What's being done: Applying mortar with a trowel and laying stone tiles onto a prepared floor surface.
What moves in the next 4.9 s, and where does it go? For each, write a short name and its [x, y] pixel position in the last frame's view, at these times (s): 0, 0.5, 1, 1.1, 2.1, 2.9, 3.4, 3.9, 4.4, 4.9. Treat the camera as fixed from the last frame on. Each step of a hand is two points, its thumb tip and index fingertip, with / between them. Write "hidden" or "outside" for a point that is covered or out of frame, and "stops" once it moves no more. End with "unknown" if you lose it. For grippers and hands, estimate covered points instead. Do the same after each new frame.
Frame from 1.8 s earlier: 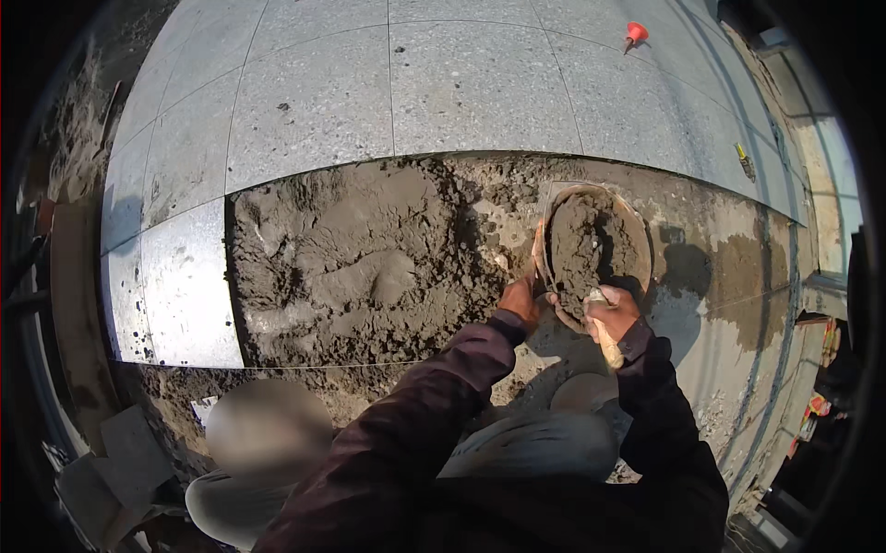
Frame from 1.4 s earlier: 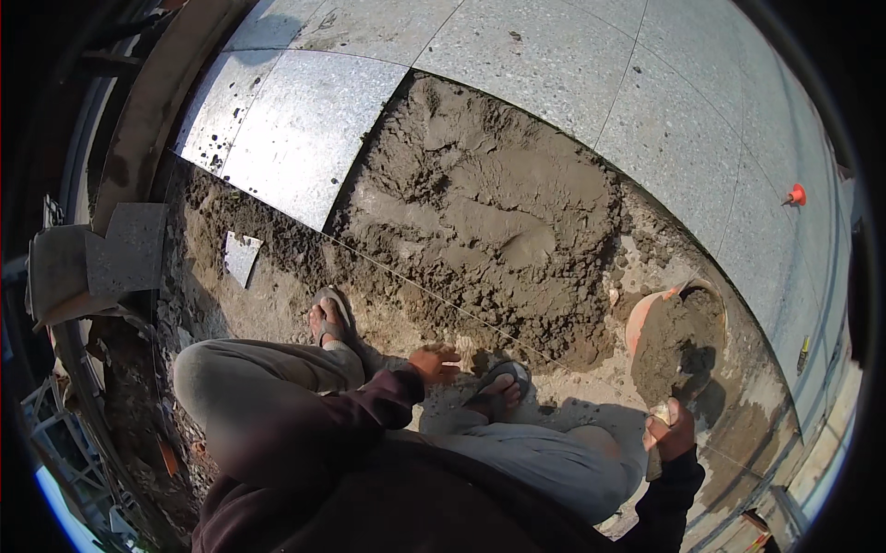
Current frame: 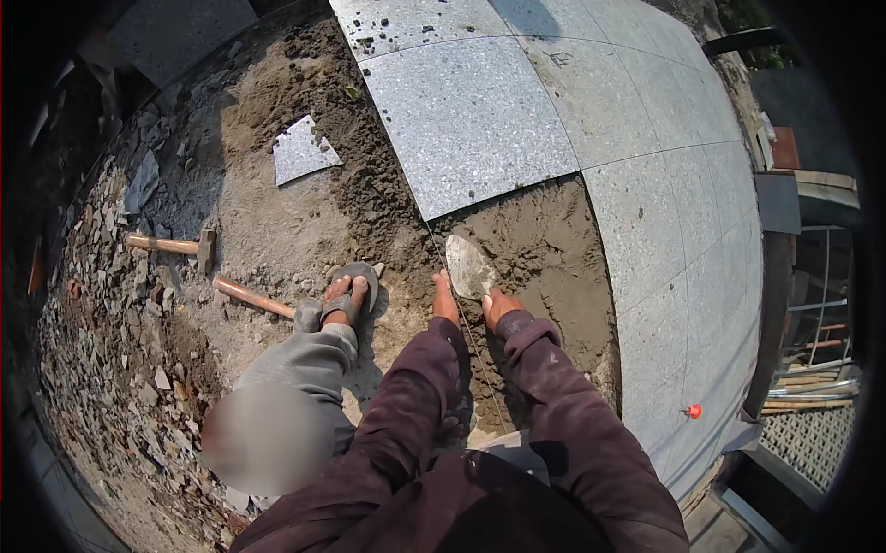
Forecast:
steel trowel with pale wooden handle: [473, 274] [524, 341] [477, 287] [480, 319] [493, 309] [587, 464] [567, 460] [581, 467] [545, 373] [494, 389]
left hand: [430, 274]/[440, 269] [444, 290]/[446, 283] [435, 299]/[438, 289] [436, 303]/[437, 295] [421, 284]/[424, 278] [554, 453]/[553, 429] [557, 457]/[557, 433] [476, 386]/[464, 389] [463, 331]/[453, 339] [472, 349]/[461, 353]
right hand: [483, 296]/[493, 297] [534, 362]/[540, 361] [491, 310]/[501, 305] [498, 342]/[507, 335] [507, 334]/[515, 333] [573, 482]/[571, 480] [552, 470]/[554, 470] [573, 485]/[573, 486] [542, 399]/[545, 398] [509, 412]/[513, 411]

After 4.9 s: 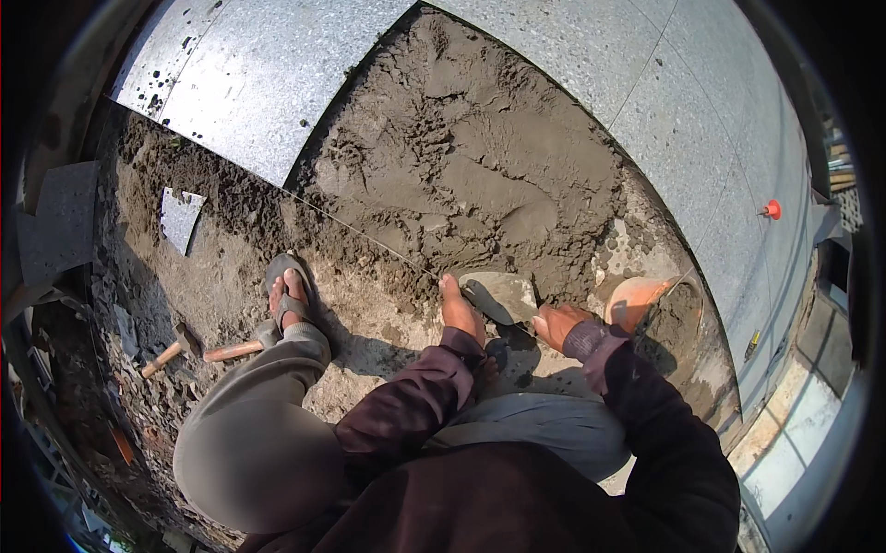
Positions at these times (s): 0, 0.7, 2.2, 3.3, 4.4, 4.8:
steel trowel with pale wooden handle: [507, 300] [711, 331] [596, 317] [553, 324] [679, 358] [644, 338]
left hand: [442, 273]/[449, 279] [613, 343]/[611, 308] [482, 284]/[491, 303] [458, 297]/[476, 309] [602, 341]/[604, 308] [626, 346]/[627, 304]
right hand: [536, 321]/[546, 315] [710, 354]/[712, 353] [598, 345]/[606, 336] [575, 350]/[585, 347] [675, 393]/[675, 395] [639, 372]/[642, 369]

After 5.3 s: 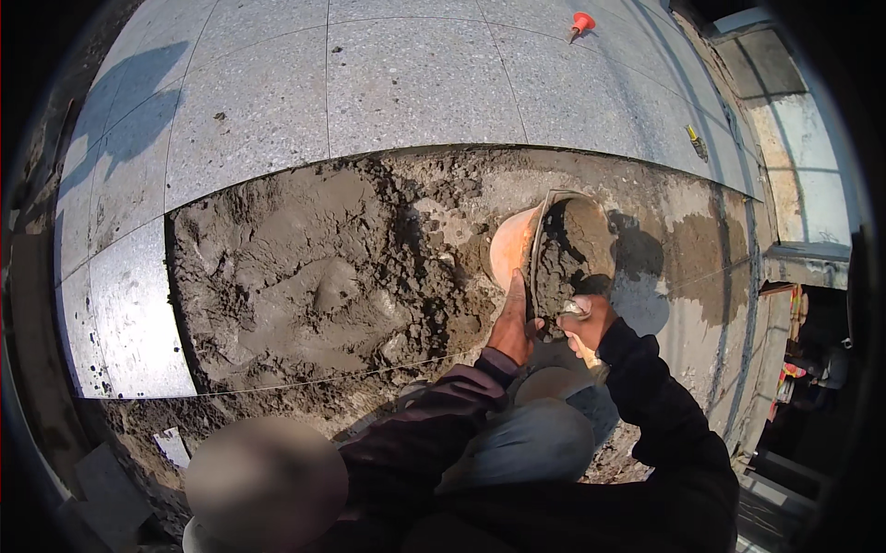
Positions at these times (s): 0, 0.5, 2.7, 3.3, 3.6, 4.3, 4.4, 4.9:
steel trowel with pale wooden handle: [565, 301] [498, 288] [212, 243] [250, 360] [260, 376] [266, 353] [275, 356] [279, 367]
left hand: [528, 320]/[514, 274] [283, 413]/[284, 394] unknown
right hand: [559, 325]/[567, 330] [516, 327]/[523, 322] [223, 261]/[233, 243] [269, 379]/[271, 359] [276, 405]/[284, 388] [289, 361]/[289, 345] [298, 361]/[295, 343] [286, 395]/[293, 389]

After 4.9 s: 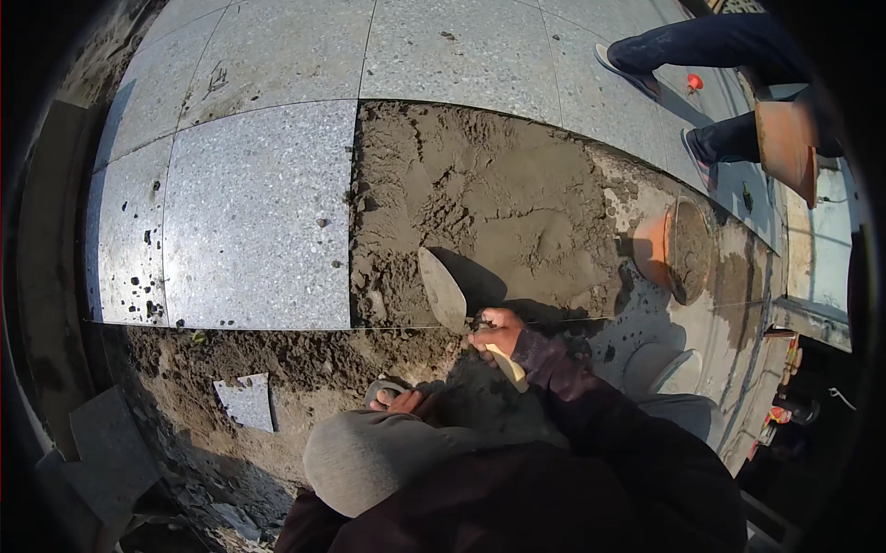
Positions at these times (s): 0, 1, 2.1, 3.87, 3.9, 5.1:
steel trowel with pale wooden handle: [457, 307] [541, 290] [688, 236] [553, 176] [555, 177] [540, 192]
left hand: [418, 418]/[410, 394] [357, 449]/[359, 425] [615, 288]/[617, 256] [394, 341]/[404, 324] [394, 340]/[406, 322] [421, 352]/[442, 331]
right hand: [464, 338]/[469, 333] [551, 323]/[553, 321] [693, 260]/[693, 257] [560, 213]/[564, 201] [558, 213]/[560, 209] [501, 211]/[506, 215]

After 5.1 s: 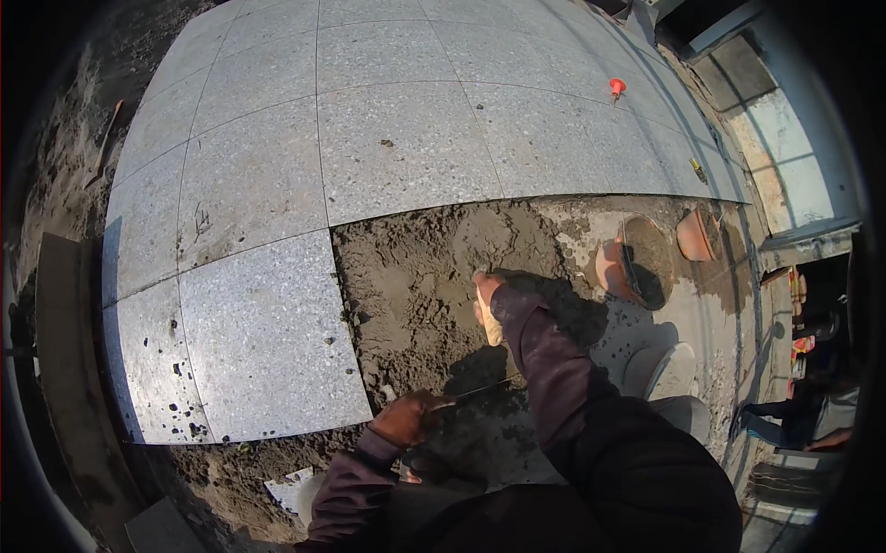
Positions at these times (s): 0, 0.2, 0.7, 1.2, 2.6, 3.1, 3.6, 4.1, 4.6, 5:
steel trowel with pale wooden handle: [482, 263] [372, 296] [447, 247] [427, 289] [626, 247] [594, 280] [615, 281] [548, 335] [507, 321] [495, 260]
left hand: [418, 427]/[429, 408] [399, 430]/[414, 411] [396, 430]/[408, 410] [393, 432]/[407, 410] [448, 458]/[445, 431] [495, 472]/[494, 452] [490, 459]/[491, 443] [499, 445]/[492, 444] [483, 462]/[483, 451] [499, 468]/[511, 443]
right hand: [454, 291]/[459, 292] [377, 296]/[374, 306] [462, 266]/[475, 260] [445, 298]/[454, 295] [635, 265]/[636, 262] [598, 292]/[601, 291] [629, 290]/[636, 296] [552, 340]/[559, 343] [532, 344]/[539, 335] [509, 283]/[515, 275]

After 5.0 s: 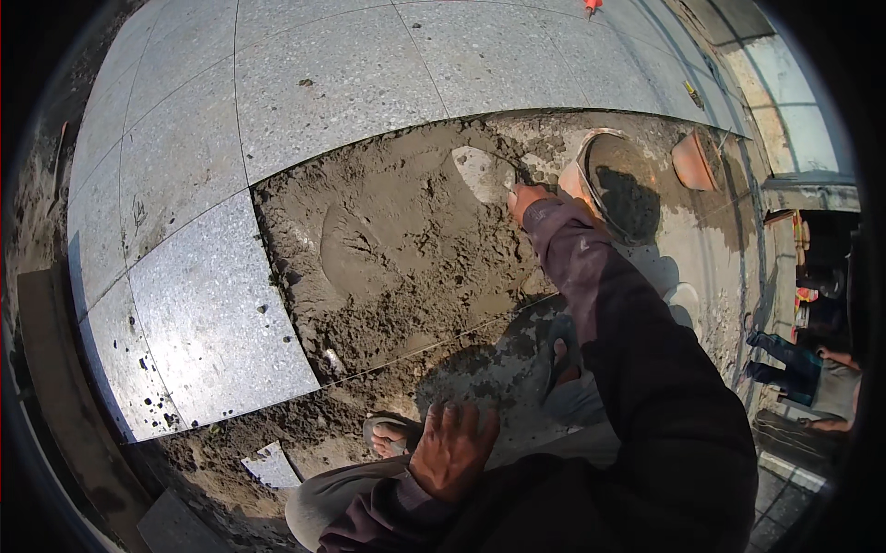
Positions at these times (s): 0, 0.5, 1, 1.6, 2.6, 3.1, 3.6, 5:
steel trowel with pale wooden handle: [490, 178] [536, 297] [368, 228] [307, 248] [578, 261] [600, 165] [617, 230] [324, 268]
left hand: [476, 441]/[492, 410] [487, 440]/[505, 409] [497, 449]/[493, 426] [492, 459]/[488, 433] [468, 414]/[478, 382] [572, 226]/[543, 209] [611, 249]/[581, 227] [335, 398]/[312, 366]
right hand: [507, 205]/[515, 196] [545, 320]/[554, 323] [382, 251]/[387, 225] [346, 285]/[344, 258] [604, 286]/[606, 269] [610, 185]/[606, 183] [624, 255]/[630, 255] [349, 265]/[338, 287]

